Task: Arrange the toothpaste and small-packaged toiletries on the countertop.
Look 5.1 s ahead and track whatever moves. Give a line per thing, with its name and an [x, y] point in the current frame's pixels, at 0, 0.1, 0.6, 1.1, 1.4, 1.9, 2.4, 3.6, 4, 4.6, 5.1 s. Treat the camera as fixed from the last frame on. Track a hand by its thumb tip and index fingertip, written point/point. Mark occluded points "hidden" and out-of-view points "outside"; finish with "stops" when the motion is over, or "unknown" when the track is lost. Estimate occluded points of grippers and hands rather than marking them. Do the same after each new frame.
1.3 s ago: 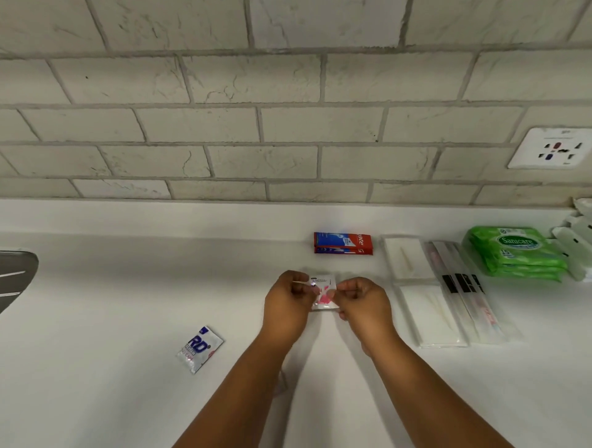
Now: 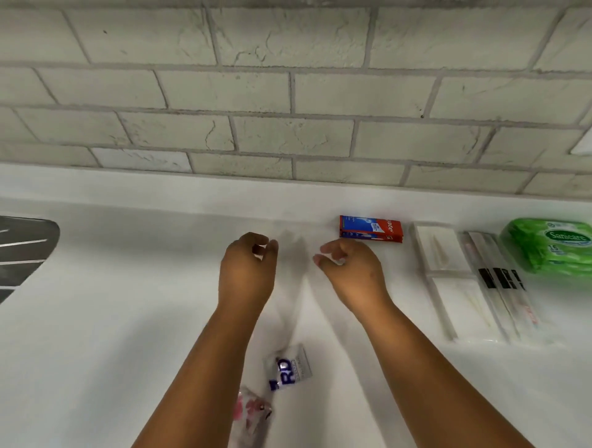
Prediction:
white sachet with blue RD logo: [224, 337] [224, 337] [202, 336] [215, 326] [303, 277] [385, 255] [376, 254] stops
white sachet with blue RD logo: [288, 368] [288, 368] [288, 368] [288, 368] [288, 368] hidden hidden [288, 365] [311, 343] [346, 248] [346, 251]
left hand: [271, 237]/[269, 239] [240, 256]/[243, 258] [212, 333]/[205, 320] [221, 318]/[215, 317] [299, 280]/[291, 278] [350, 256]/[351, 249] [353, 258]/[349, 250] [284, 381]/[276, 349] [298, 340]/[293, 315] [337, 251]/[335, 247] [338, 250]/[338, 245]
right hand: [316, 254]/[319, 249] [286, 270]/[292, 264] [225, 329]/[243, 307] [238, 319]/[251, 307] [309, 280]/[311, 278] [385, 257]/[394, 252] [383, 252]/[387, 252] [296, 369]/[296, 333] [320, 350]/[323, 348] [358, 250]/[358, 247] [358, 250]/[361, 249]

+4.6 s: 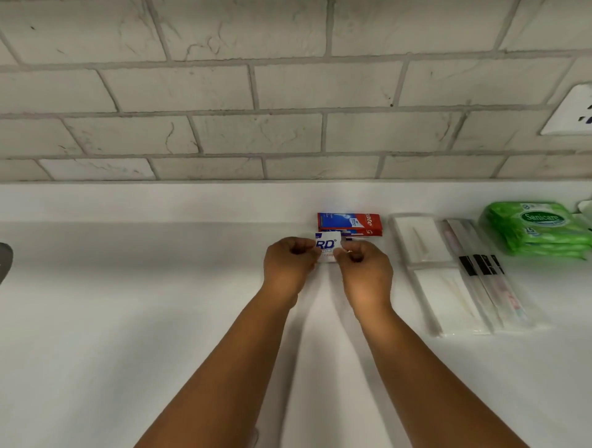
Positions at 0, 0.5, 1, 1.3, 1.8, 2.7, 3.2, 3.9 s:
white sachet with pink print: [240, 431] [240, 431] [240, 431] [240, 431] [241, 419] [280, 367] [350, 275] [358, 250]
left hand: [317, 250]/[315, 246] [319, 249]/[320, 244] [283, 254]/[282, 271] [232, 323]/[238, 330] [220, 442]/[223, 396] [271, 381]/[262, 378] [324, 285]/[321, 284] [333, 258]/[327, 239]
right hand: [339, 247]/[339, 244] [340, 247]/[343, 246] [322, 264]/[326, 258] [261, 352]/[269, 344] outside/[241, 413] [286, 390]/[292, 381] [361, 281]/[363, 277] [374, 244]/[371, 247]

